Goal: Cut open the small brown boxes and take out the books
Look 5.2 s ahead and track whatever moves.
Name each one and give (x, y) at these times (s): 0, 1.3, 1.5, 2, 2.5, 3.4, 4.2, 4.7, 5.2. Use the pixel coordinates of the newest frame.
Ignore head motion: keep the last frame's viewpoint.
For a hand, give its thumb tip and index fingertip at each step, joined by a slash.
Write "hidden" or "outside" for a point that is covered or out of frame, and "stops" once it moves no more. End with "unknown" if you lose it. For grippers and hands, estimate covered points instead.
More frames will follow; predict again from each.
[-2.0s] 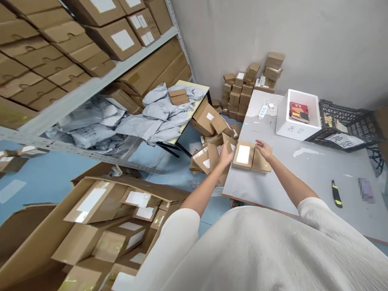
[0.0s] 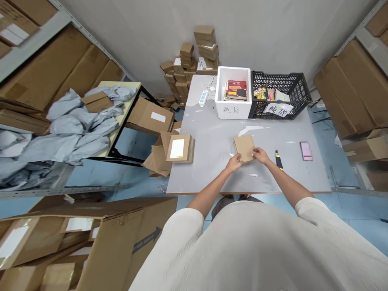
left hand: (243, 162)/(242, 154) (233, 155)/(227, 145) (235, 154)/(229, 144) (234, 152)/(229, 144) (234, 152)/(229, 144) (233, 150)/(227, 143) (233, 143)/(230, 140) (237, 150)/(234, 142) (249, 156)/(250, 145)
right hand: (253, 154)/(252, 150) (257, 154)/(256, 148) (253, 152)/(255, 143) (257, 149)/(260, 143) (259, 151)/(259, 145) unknown

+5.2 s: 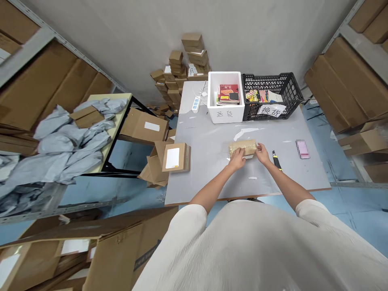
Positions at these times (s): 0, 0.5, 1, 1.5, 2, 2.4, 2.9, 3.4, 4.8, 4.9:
small taped brown cardboard box: (242, 149) (231, 148) (238, 149) (246, 147) (238, 153) (241, 154) (246, 155) (247, 156) stops
black and yellow utility knife: (276, 160) (276, 160) (276, 160) (276, 160) (276, 160) (276, 160) (276, 159) (277, 158) (249, 154) (249, 154)
left hand: (246, 159)/(246, 148) (238, 152)/(236, 144) (235, 154)/(233, 145) (250, 155)/(251, 146) (229, 159)/(230, 152) (232, 161)/(233, 154) (237, 161)/(238, 154) (238, 162)/(238, 155) (240, 158)/(240, 151) (240, 158)/(240, 151)
right hand: (255, 150)/(257, 142) (242, 149)/(241, 144) (247, 150)/(245, 146) (257, 148)/(255, 142) (250, 156)/(247, 152) (253, 157)/(251, 152) (275, 166)/(277, 162) (276, 164)/(277, 162) (255, 154)/(252, 154) (255, 154)/(252, 154)

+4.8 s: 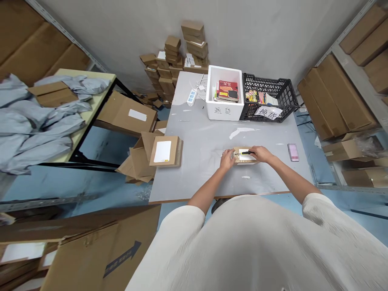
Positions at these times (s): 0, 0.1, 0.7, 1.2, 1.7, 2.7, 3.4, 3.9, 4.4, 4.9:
black and yellow utility knife: (246, 153) (246, 153) (253, 152) (264, 152) (272, 153) (272, 154) (271, 157) (273, 161) (272, 156) (271, 161)
left hand: (235, 158)/(235, 151) (235, 157)/(235, 151) (234, 158)/(239, 149) (234, 158)/(239, 149) (233, 159)/(238, 150) (251, 162)/(253, 155) (247, 163)/(251, 156) (247, 163)/(251, 157) (249, 162)/(251, 155) (248, 156)/(250, 148)
right hand: (250, 154)/(247, 154) (250, 154)/(248, 154) (256, 154)/(255, 155) (267, 153)/(266, 154) (275, 154)/(273, 155) (273, 156)/(270, 156) (268, 161)/(268, 163) (268, 163)/(268, 165) (268, 160)/(269, 162) (270, 164)/(265, 159)

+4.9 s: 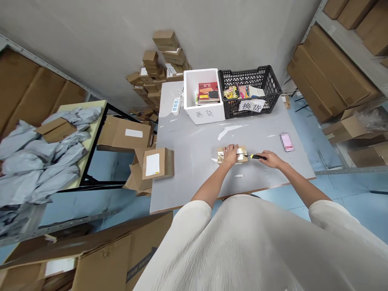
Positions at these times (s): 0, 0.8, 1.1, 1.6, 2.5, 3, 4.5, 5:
small taped brown cardboard box: (232, 154) (232, 155) (232, 155) (232, 156) (227, 155) (221, 154) stops
black and yellow utility knife: (258, 157) (260, 148) (249, 147) (241, 150) (232, 143) (238, 153) (246, 154) (246, 156)
left hand: (237, 155)/(238, 146) (237, 153)/(238, 146) (237, 161)/(234, 150) (223, 159)/(222, 151) (237, 167)/(232, 152) (225, 163)/(230, 152) (229, 162)/(231, 155) (229, 162)/(231, 156)
right hand: (259, 159)/(255, 155) (263, 153)/(261, 146) (249, 151)/(248, 146) (240, 153)/(240, 151) (231, 145)/(233, 144) (237, 154)/(238, 155) (246, 157)/(247, 158) (244, 159)/(246, 161)

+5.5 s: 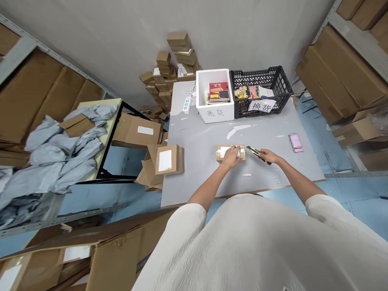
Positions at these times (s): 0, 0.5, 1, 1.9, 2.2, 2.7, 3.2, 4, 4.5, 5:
small taped brown cardboard box: (230, 154) (231, 153) (230, 153) (231, 154) (231, 154) (231, 153) (236, 158) (236, 157) (234, 145) (236, 151)
black and yellow utility knife: (258, 154) (256, 157) (255, 156) (256, 151) (257, 149) (247, 151) (250, 150) (254, 151) (251, 146) (251, 145)
left hand: (239, 157)/(240, 148) (236, 154)/(239, 145) (236, 152)/(239, 144) (237, 150)/(238, 145) (233, 150)/(234, 146) (227, 161)/(221, 150) (224, 153)/(222, 151) (227, 164)/(221, 155) (225, 155)/(222, 145) (226, 157)/(222, 152)
right hand: (256, 154)/(258, 156) (258, 160)/(254, 155) (257, 160)/(253, 155) (258, 155)/(257, 149) (257, 154)/(257, 150) (246, 154)/(248, 153) (246, 149)/(249, 149) (250, 151)/(253, 152) (247, 146)/(250, 147) (250, 148)/(251, 148)

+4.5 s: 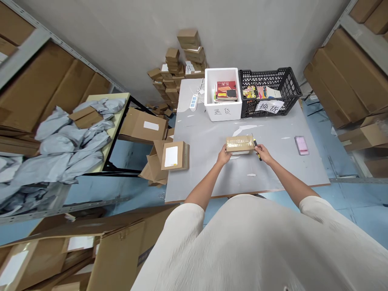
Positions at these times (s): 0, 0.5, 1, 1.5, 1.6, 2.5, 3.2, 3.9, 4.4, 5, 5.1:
small taped brown cardboard box: (240, 145) (241, 150) stops
black and yellow utility knife: (256, 146) (257, 145) (242, 149) (241, 150) (241, 150) (240, 149) (239, 148) (244, 148) (250, 147) (262, 145) (263, 146)
left hand: (230, 153)/(227, 143) (231, 156)/(227, 151) (231, 156)/(230, 148) (231, 156)/(230, 148) (231, 156)/(230, 148) (231, 156)/(230, 147) (230, 156)/(230, 147) (229, 158)/(233, 145) (230, 158)/(234, 147) (242, 159)/(241, 151) (245, 158)/(244, 151)
right hand: (253, 146)/(256, 147) (256, 148)/(257, 148) (244, 153)/(242, 151) (243, 151)/(240, 150) (243, 151)/(240, 150) (242, 151)/(240, 150) (241, 149)/(241, 150) (244, 150)/(244, 150) (253, 148)/(252, 149) (267, 146)/(265, 147) (267, 147)/(266, 148)

